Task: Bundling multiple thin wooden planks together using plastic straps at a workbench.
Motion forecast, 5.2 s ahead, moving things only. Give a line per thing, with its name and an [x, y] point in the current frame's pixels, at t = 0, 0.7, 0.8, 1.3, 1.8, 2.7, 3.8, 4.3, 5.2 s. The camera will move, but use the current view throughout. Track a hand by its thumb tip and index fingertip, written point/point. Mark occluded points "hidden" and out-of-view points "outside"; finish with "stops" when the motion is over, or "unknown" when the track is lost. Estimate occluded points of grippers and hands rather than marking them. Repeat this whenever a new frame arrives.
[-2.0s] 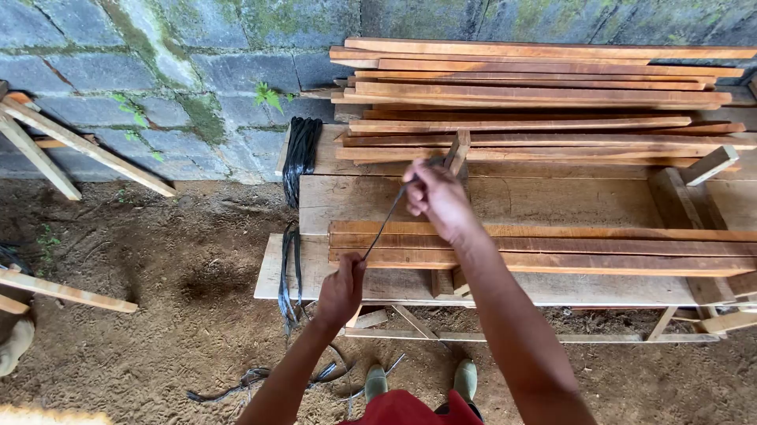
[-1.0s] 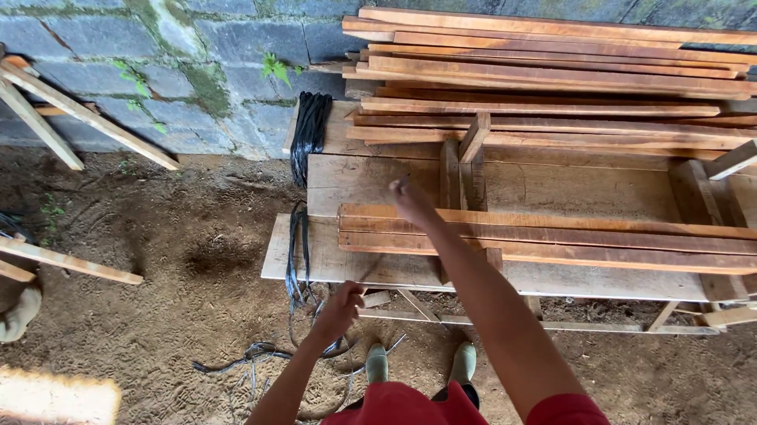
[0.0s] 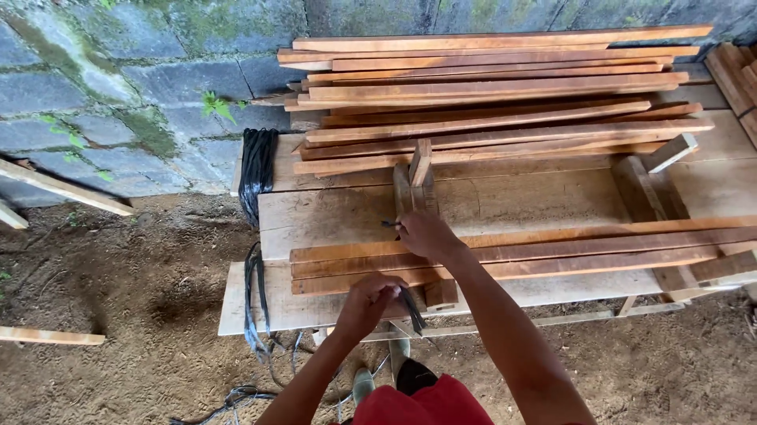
black plastic strap: [400, 289] [398, 225] [395, 229] [389, 233] [398, 247] [389, 239] [390, 245] [395, 262] [387, 245]
bundle of thin wooden planks: [544, 253] [544, 253] [544, 253] [544, 253] [544, 253] [544, 253] [536, 242] [534, 240] [537, 236]
left hand: [397, 291]/[405, 286] [394, 235]/[397, 233] [394, 234]/[396, 233] [394, 231]/[395, 231] [393, 233]/[395, 241] [370, 240]/[369, 250] [380, 255]/[388, 261] [388, 265]/[398, 268] [381, 241]/[383, 236]
right hand: [399, 230]/[406, 232] [401, 191]/[387, 197] [404, 202]/[392, 208] [394, 227]/[395, 225] [408, 237]/[407, 234] [404, 215]/[403, 220] [372, 206]/[378, 223] [367, 233]/[376, 242] [385, 206]/[381, 215]

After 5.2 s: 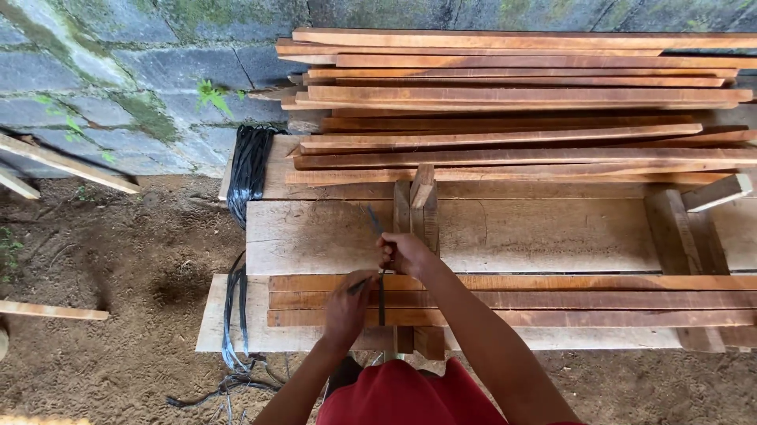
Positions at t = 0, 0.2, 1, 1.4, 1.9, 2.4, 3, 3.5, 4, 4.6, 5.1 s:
black plastic strap: [381, 283] [380, 284] [390, 273] [379, 286] [388, 281] [396, 279] [388, 286] [388, 292] [387, 284] stops
left hand: [372, 283]/[376, 277] [365, 253]/[380, 274] [386, 285]/[393, 289] [368, 280]/[371, 294] [385, 294]/[396, 296] [390, 282]/[394, 304] [376, 249]/[377, 260] [378, 282]/[381, 268] [387, 267]/[387, 277] stops
right hand: [383, 234]/[378, 244] [393, 233]/[392, 240] [362, 246]/[374, 255] [361, 244]/[375, 250] [356, 257]/[372, 263] [368, 246]/[380, 256] [395, 275]/[398, 288] [393, 288]/[385, 287] [403, 264]/[393, 275] [372, 238]/[371, 214] [392, 277]/[386, 265]

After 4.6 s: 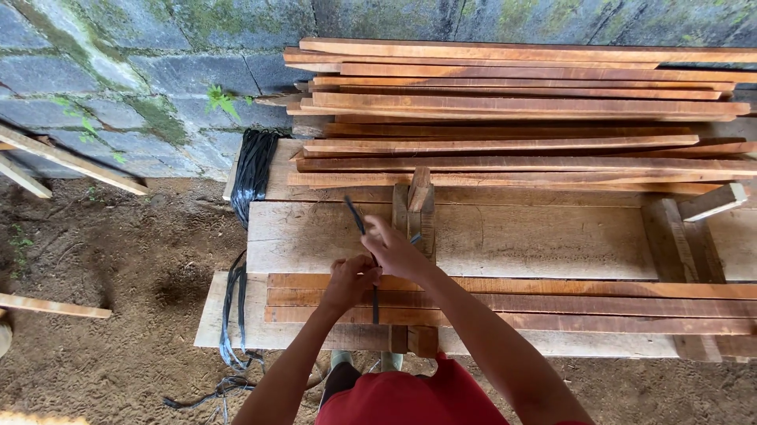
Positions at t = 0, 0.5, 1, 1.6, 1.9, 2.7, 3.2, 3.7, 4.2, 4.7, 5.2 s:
left hand: [382, 273]/[375, 272] [381, 271]/[377, 271] [377, 283]/[373, 269] [377, 275]/[364, 269] [375, 276]/[365, 264] [371, 283]/[364, 284] [373, 296]/[367, 297] [370, 292]/[364, 298] [318, 274]/[314, 278] [301, 305]/[298, 280] [240, 301]/[240, 303]
right hand: [363, 236]/[364, 213] [384, 276]/[378, 264] [384, 277]/[376, 267] [379, 270]/[376, 269] [380, 268]/[384, 272] [362, 262]/[373, 273] [359, 249]/[367, 252] [365, 245]/[371, 253] [325, 278]/[339, 275] [322, 298]/[328, 276] [326, 290]/[333, 268]

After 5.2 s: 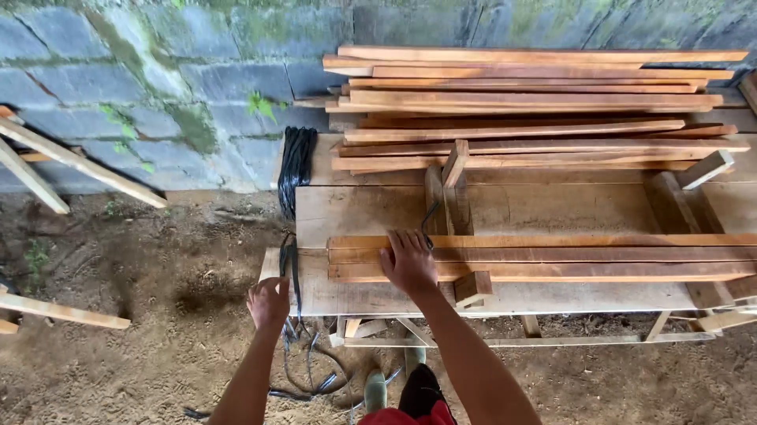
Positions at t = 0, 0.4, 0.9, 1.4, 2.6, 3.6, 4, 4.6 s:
black plastic strap: hidden [277, 261] [302, 270] [525, 286] [673, 209] [663, 240] [673, 233] [673, 267]
bundle of thin wooden planks: [580, 257] [573, 262] [589, 263] [589, 263] [589, 263] [595, 261] [598, 259] [567, 265]
left hand: [289, 277]/[286, 281] [280, 282]/[281, 274] [313, 284]/[309, 289] [502, 273]/[503, 275] [677, 209]/[674, 212] [665, 280]/[663, 229] [665, 280]/[675, 234] [648, 304]/[651, 284]
right hand: [383, 249]/[389, 230] [381, 253]/[386, 236] [384, 269]/[387, 247] [553, 299]/[543, 307] [671, 243]/[662, 201] [656, 225]/[654, 239] [664, 218]/[653, 208] [646, 234]/[642, 236]

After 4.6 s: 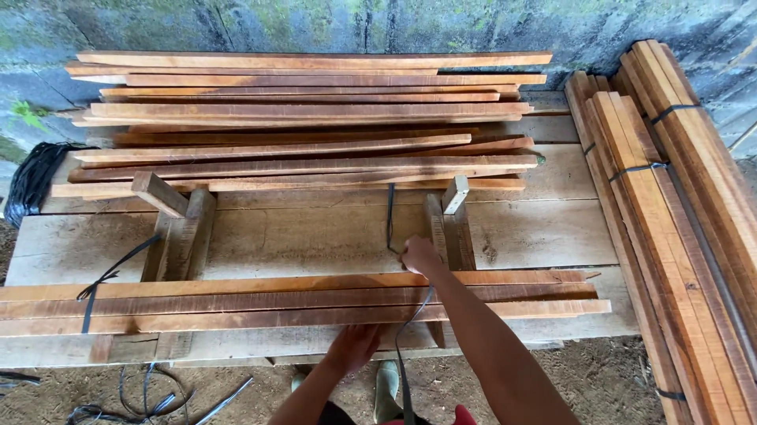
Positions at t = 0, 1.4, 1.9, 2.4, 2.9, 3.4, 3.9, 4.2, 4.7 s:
black plastic strap: [423, 295] [426, 333] [420, 339] [418, 273] [413, 248] [412, 252] [410, 260] stops
left hand: [377, 339]/[384, 317] [413, 380]/[433, 361] [421, 351]/[425, 345] [420, 259]/[427, 263] [417, 236]/[413, 237] [414, 244]/[416, 245] [404, 239]/[424, 260] [403, 234]/[414, 233] [387, 251]/[382, 255]
right hand: [401, 259]/[401, 260] [422, 300]/[420, 300] [443, 283]/[431, 279] [420, 247]/[412, 240] [419, 232]/[417, 231] [418, 213]/[411, 221] [431, 248]/[416, 247] [427, 246]/[413, 238] [434, 227]/[437, 237]

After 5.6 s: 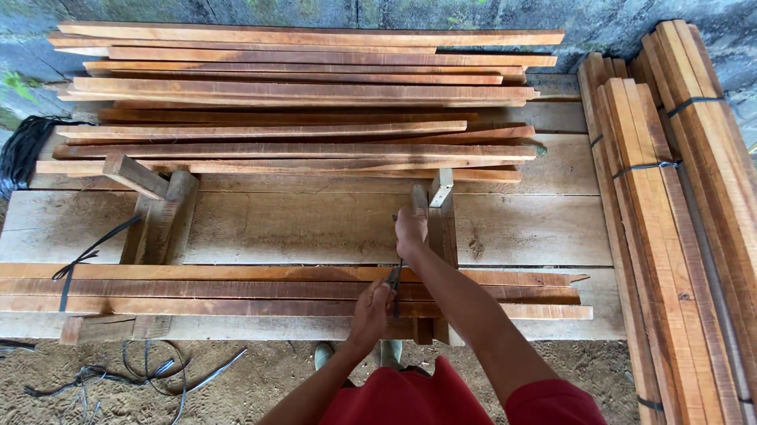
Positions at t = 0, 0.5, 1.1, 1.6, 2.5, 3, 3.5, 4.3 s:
black plastic strap: [396, 275] [400, 273] [400, 269] [401, 275] [396, 280] [408, 283] [405, 294] [414, 283]
bundle of thin wooden planks: [293, 290] [297, 291] [301, 290] [304, 286] [297, 288] [301, 311] stops
left hand: [384, 280]/[390, 301] [387, 280]/[391, 293] [388, 269]/[388, 284] [392, 281]/[397, 291] [386, 280]/[386, 300] [375, 250]/[373, 259] [378, 248]/[386, 262] [412, 278]/[417, 272]
right hand: [406, 210]/[405, 220] [380, 222]/[388, 240] [384, 220]/[391, 237] [386, 216]/[394, 234] [386, 220]/[389, 234] [428, 275]/[423, 290] [419, 305]/[413, 311] [428, 277]/[418, 267]

